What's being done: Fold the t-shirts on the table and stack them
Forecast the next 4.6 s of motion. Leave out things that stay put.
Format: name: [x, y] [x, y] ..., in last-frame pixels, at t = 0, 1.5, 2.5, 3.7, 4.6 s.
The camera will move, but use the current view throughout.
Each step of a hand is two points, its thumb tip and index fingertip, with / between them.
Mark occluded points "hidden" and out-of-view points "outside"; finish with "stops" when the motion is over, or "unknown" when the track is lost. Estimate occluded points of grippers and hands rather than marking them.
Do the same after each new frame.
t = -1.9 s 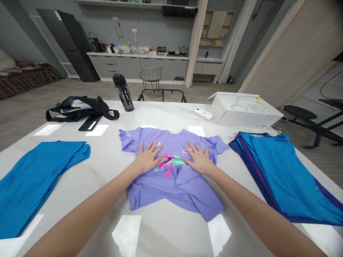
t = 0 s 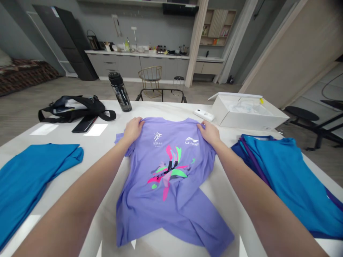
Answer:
lavender printed t-shirt: [168, 173] [169, 167] [170, 178] [170, 182] [172, 188]
left hand: [145, 123]/[144, 123] [151, 173]/[152, 161] [181, 226]/[189, 211] [195, 246]/[198, 238] outside/[201, 255]
right hand: [199, 125]/[201, 127] [205, 173]/[205, 172] [195, 233]/[200, 221] [204, 252]/[198, 239] outside

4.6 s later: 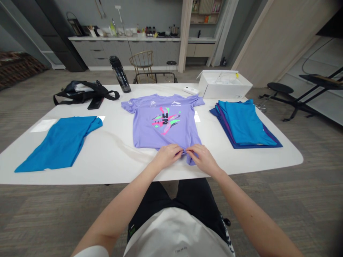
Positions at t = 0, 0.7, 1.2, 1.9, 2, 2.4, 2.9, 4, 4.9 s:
lavender printed t-shirt: [165, 121] [166, 122] [167, 124] [165, 129] [164, 129] [165, 131] [166, 131] stops
left hand: [182, 152]/[183, 153] [168, 147]/[173, 143] [143, 142]/[150, 131] [119, 159]/[124, 157] [118, 159]/[122, 157] [111, 164]/[115, 160] [116, 171]/[121, 170] [121, 175]/[124, 173] [153, 137]/[153, 130]
right hand: [188, 152]/[185, 152] [199, 149]/[194, 146] [215, 148]/[210, 145] [217, 155]/[214, 153] [218, 154]/[216, 152] [222, 156]/[219, 155] [221, 162]/[218, 162] [218, 164]/[217, 163] [189, 132]/[191, 126]

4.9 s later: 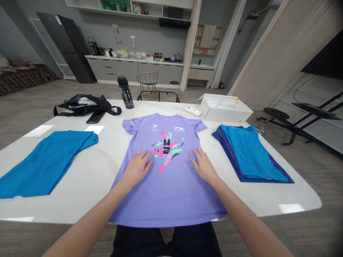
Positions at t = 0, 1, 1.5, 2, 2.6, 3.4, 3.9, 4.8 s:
left hand: [151, 162]/[152, 153] [142, 126]/[140, 123] [143, 123]/[139, 121] [139, 120]/[133, 116] [154, 121]/[151, 117] [160, 130]/[159, 124] [158, 140]/[156, 134] [156, 171]/[155, 159]
right hand: [191, 159]/[192, 151] [197, 128]/[198, 129] [193, 124]/[193, 126] [193, 119]/[197, 117] [178, 120]/[180, 118] [183, 125]/[187, 122] [187, 133]/[191, 127] [171, 167]/[173, 155]

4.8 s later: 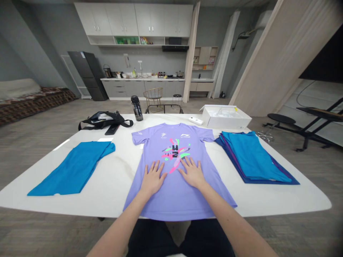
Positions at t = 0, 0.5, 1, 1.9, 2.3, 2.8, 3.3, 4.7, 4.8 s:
left hand: [166, 173]/[164, 163] [166, 176]/[163, 165] [152, 137]/[149, 133] [148, 133]/[143, 131] [153, 131]/[152, 128] [163, 129]/[160, 126] [170, 142]/[169, 137] [172, 185]/[168, 172] [172, 185]/[169, 172]

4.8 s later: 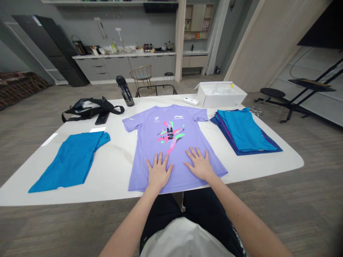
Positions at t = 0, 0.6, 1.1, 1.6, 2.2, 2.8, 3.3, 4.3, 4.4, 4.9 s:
left hand: [173, 165]/[168, 154] [172, 165]/[168, 154] [173, 164]/[169, 153] [172, 167]/[169, 156] [173, 171]/[170, 160] [166, 172]/[162, 160] [160, 177]/[156, 165] [161, 157]/[157, 148] stops

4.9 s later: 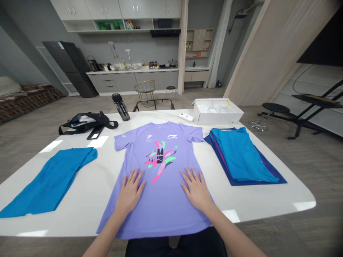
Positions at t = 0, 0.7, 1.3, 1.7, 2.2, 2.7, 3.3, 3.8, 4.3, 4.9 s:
lavender printed t-shirt: [160, 167] [160, 167] [160, 167] [160, 167] [160, 167] [161, 160] [160, 161] [160, 154] [153, 153] [158, 159]
left hand: [143, 184]/[143, 171] [158, 161]/[157, 152] [152, 150]/[150, 144] [141, 135]/[137, 133] [141, 132]/[137, 130] [163, 129]/[165, 126] [175, 123]/[177, 122] [173, 118]/[174, 118] [148, 118]/[151, 120] [151, 132]/[149, 133]
right hand: [182, 185]/[181, 172] [171, 150]/[174, 143] [174, 143]/[176, 137] [176, 130]/[180, 128] [175, 128]/[178, 125] [196, 127]/[195, 125] [202, 127]/[202, 128] [188, 112]/[190, 113] [139, 116]/[142, 117] [164, 124]/[163, 122]

